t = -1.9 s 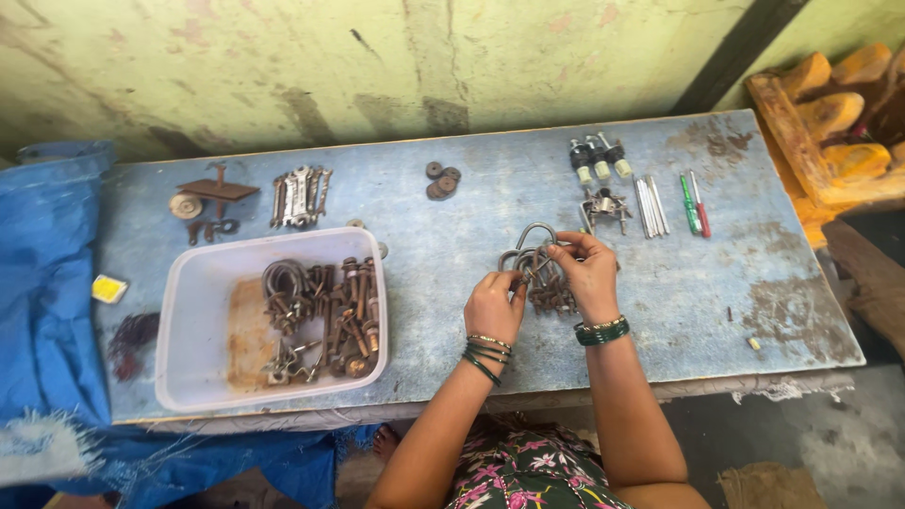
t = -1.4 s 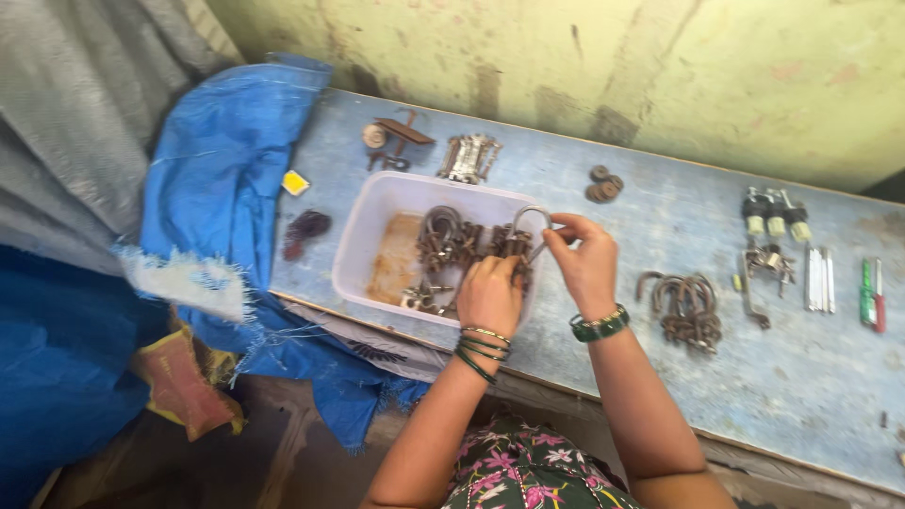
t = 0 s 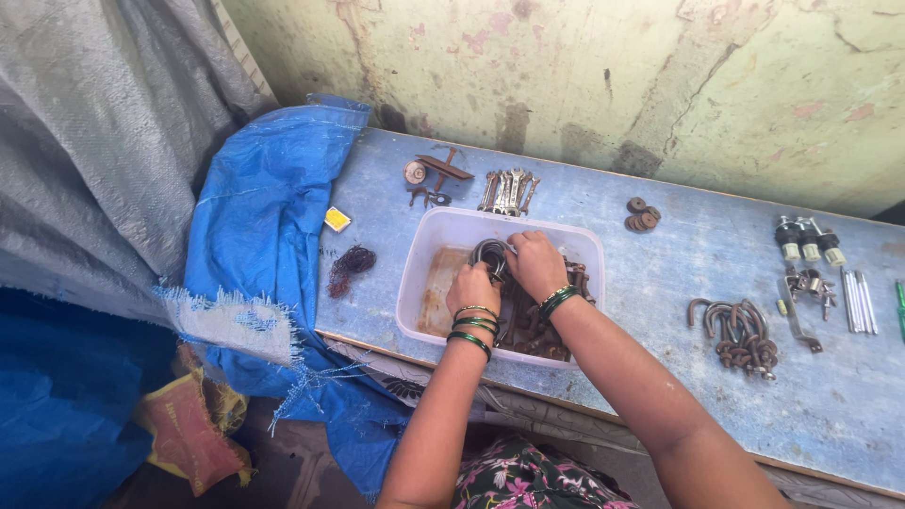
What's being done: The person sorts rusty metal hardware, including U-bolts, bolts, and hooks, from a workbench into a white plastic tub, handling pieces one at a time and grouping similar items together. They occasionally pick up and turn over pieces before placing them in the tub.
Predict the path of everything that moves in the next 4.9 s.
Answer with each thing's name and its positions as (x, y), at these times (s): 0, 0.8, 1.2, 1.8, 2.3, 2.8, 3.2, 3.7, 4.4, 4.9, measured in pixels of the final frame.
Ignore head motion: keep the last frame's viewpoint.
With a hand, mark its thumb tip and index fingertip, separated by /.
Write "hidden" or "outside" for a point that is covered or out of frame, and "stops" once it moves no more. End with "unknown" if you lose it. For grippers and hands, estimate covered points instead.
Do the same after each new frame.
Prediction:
shiny steel J-hook bolt: hidden hidden (769, 324) (785, 302) (703, 238) (540, 255) (509, 236) (506, 252) stops
left hand: (498, 285)/(487, 269) (741, 318)/(747, 303) (778, 362)/(771, 337) (776, 352)/(780, 335) (689, 315)/(704, 296) (544, 314)/(545, 289) (502, 309)/(478, 248) (508, 305)/(490, 240) (505, 309)/(492, 236) (501, 309)/(491, 236)
right hand: (507, 253)/(512, 245) (774, 325)/(782, 318) (773, 332)/(776, 328) (777, 314)/(771, 306) (708, 256)/(697, 246) (545, 260)/(541, 258) (518, 244)/(518, 241) (514, 253)/(517, 252) stops

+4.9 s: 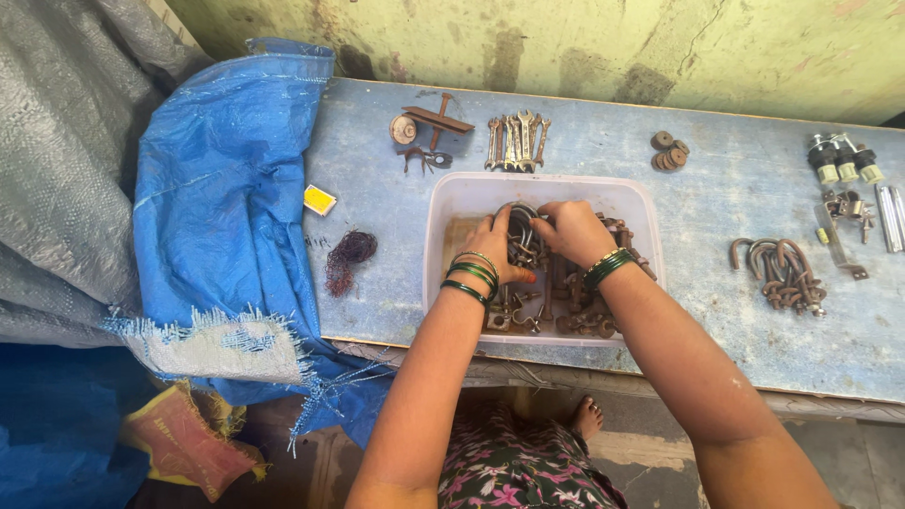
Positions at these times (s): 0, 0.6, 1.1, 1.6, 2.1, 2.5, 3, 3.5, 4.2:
rusty J-hook bolt: hidden hidden hidden hidden (793, 256) (794, 259) (825, 234) (682, 195) (542, 206)
left hand: (532, 287)/(505, 203) (529, 282)/(502, 202) (609, 260)/(602, 185) (825, 304)/(834, 256) (765, 276)/(772, 255) (791, 263)/(788, 250) (817, 219)/(817, 210) (654, 193)/(652, 177) (517, 216)/(517, 199)
right hand: (533, 222)/(541, 220) (534, 218)/(541, 211) (646, 226)/(651, 208) (835, 269)/(843, 257) (802, 282)/(806, 265) (802, 279)/(804, 263) (818, 263)/(813, 246) (677, 234)/(679, 210) (554, 239)/(550, 227)

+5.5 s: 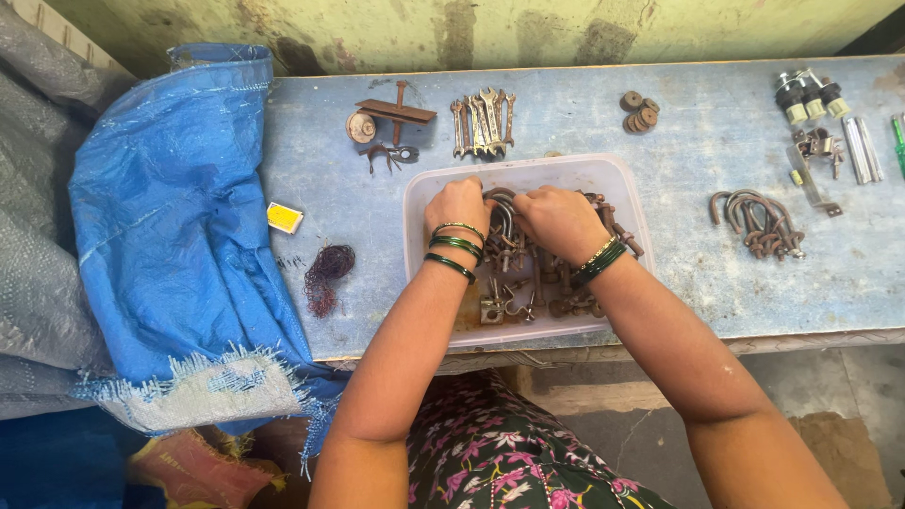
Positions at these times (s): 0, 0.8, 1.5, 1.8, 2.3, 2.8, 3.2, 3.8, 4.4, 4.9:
rusty U-bolt with nuts: hidden hidden hidden (766, 202) (756, 200) (743, 177) (563, 204) (500, 189) (507, 193) (508, 192)
left hand: (493, 203)/(476, 197) (515, 189)/(504, 175) (807, 209)/(795, 196) (745, 206)/(740, 185) (737, 209)/(728, 196) (724, 196)/(705, 173) (546, 218)/(530, 200) (482, 202)/(478, 193) (500, 200)/(485, 194) (481, 195)/(483, 192)
right hand: (517, 221)/(529, 213) (631, 220)/(637, 201) (827, 211)/(832, 199) (796, 218)/(798, 206) (781, 232)/(783, 208) (777, 218)/(781, 185) (597, 248)/(594, 207) (520, 227)/(523, 191) (527, 214)/(531, 192) (530, 195)/(531, 189)

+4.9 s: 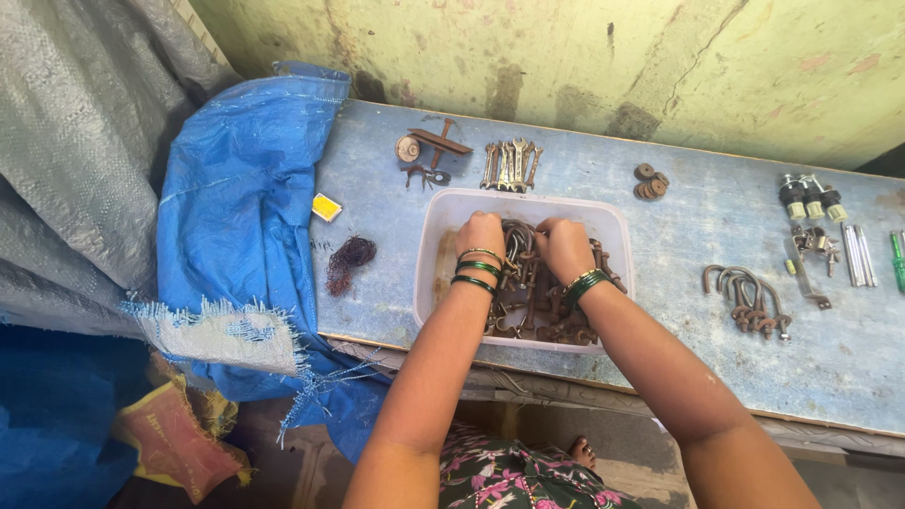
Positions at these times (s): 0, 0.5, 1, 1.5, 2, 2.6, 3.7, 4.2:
long steel U-bolt: hidden hidden hidden hidden hidden (755, 282) (685, 223) (512, 227)
left hand: (494, 227)/(496, 225) (497, 236)/(495, 230) (504, 231)/(496, 224) (517, 228)/(514, 216) (737, 271)/(745, 230) (746, 325)/(752, 291) (667, 267)/(675, 241) (490, 237)/(489, 215)
right hand: (538, 235)/(540, 231) (536, 230)/(536, 230) (526, 231)/(531, 223) (536, 229)/(543, 216) (722, 278)/(733, 256) (755, 337)/(773, 301) (708, 286)/(719, 267) (538, 274)/(535, 260)

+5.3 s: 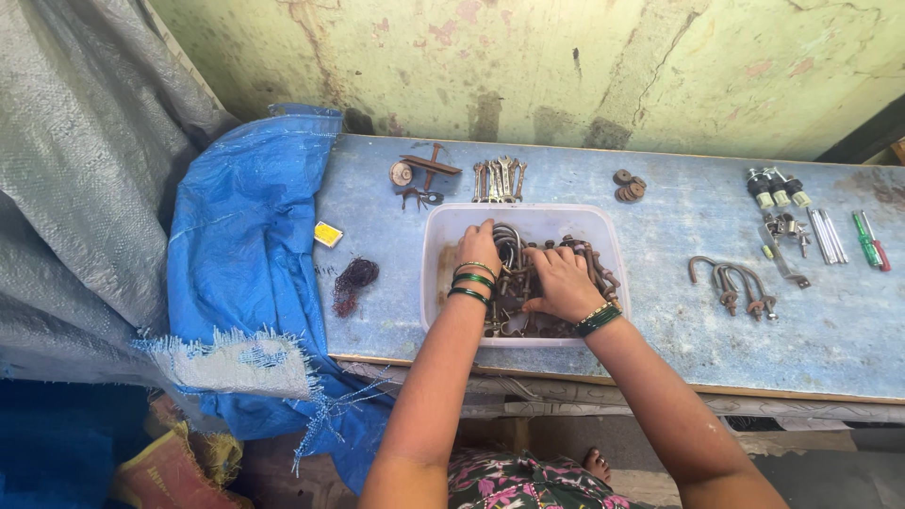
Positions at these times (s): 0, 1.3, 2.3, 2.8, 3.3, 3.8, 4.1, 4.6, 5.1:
dark steel U-bolt: (734, 279) (734, 279) (734, 279) (738, 277) (760, 246) (613, 233) (519, 231) (504, 237) (503, 237)
left hand: (490, 251)/(491, 220) (497, 241)/(493, 224) (724, 295)/(719, 271) (712, 280)/(700, 267) (730, 264)/(724, 236) (590, 245)/(582, 223) (502, 248)/(494, 229) (489, 259)/(478, 244) (489, 254)/(481, 240)
right hand: (526, 311)/(527, 251) (529, 301)/(524, 250) (744, 331)/(758, 292) (750, 324)/(755, 307) (765, 302)/(777, 285) (611, 300)/(622, 284) (535, 292)/(537, 272) (525, 292)/(524, 274) (526, 290)/(525, 270)

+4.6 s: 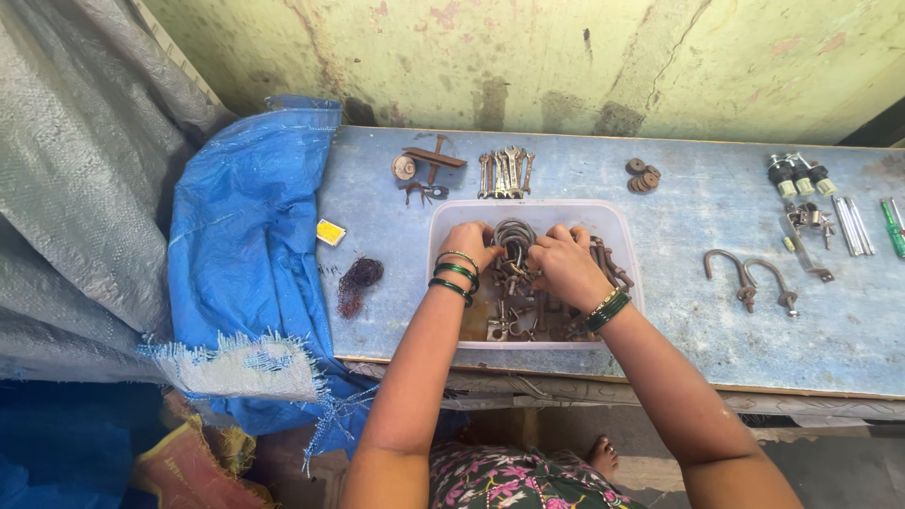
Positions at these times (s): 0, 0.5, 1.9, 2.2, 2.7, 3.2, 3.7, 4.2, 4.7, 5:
dark steel U-bolt: (516, 232) (516, 232) (518, 235) (524, 237) (524, 241) (529, 248) stops
left hand: (501, 254)/(489, 238) (501, 249)/(492, 235) (509, 259)/(504, 226) (520, 255)/(514, 218) (509, 253)/(511, 229) (523, 252)/(521, 230) (523, 257)/(521, 242) (520, 253)/(517, 240) stops
right hand: (539, 290)/(538, 272) (541, 286)/(539, 266) (533, 277)/(532, 245) (534, 266)/(536, 235) (536, 277)/(532, 247) (549, 260)/(539, 240) (561, 255)/(561, 252) (561, 256)/(549, 253) stops

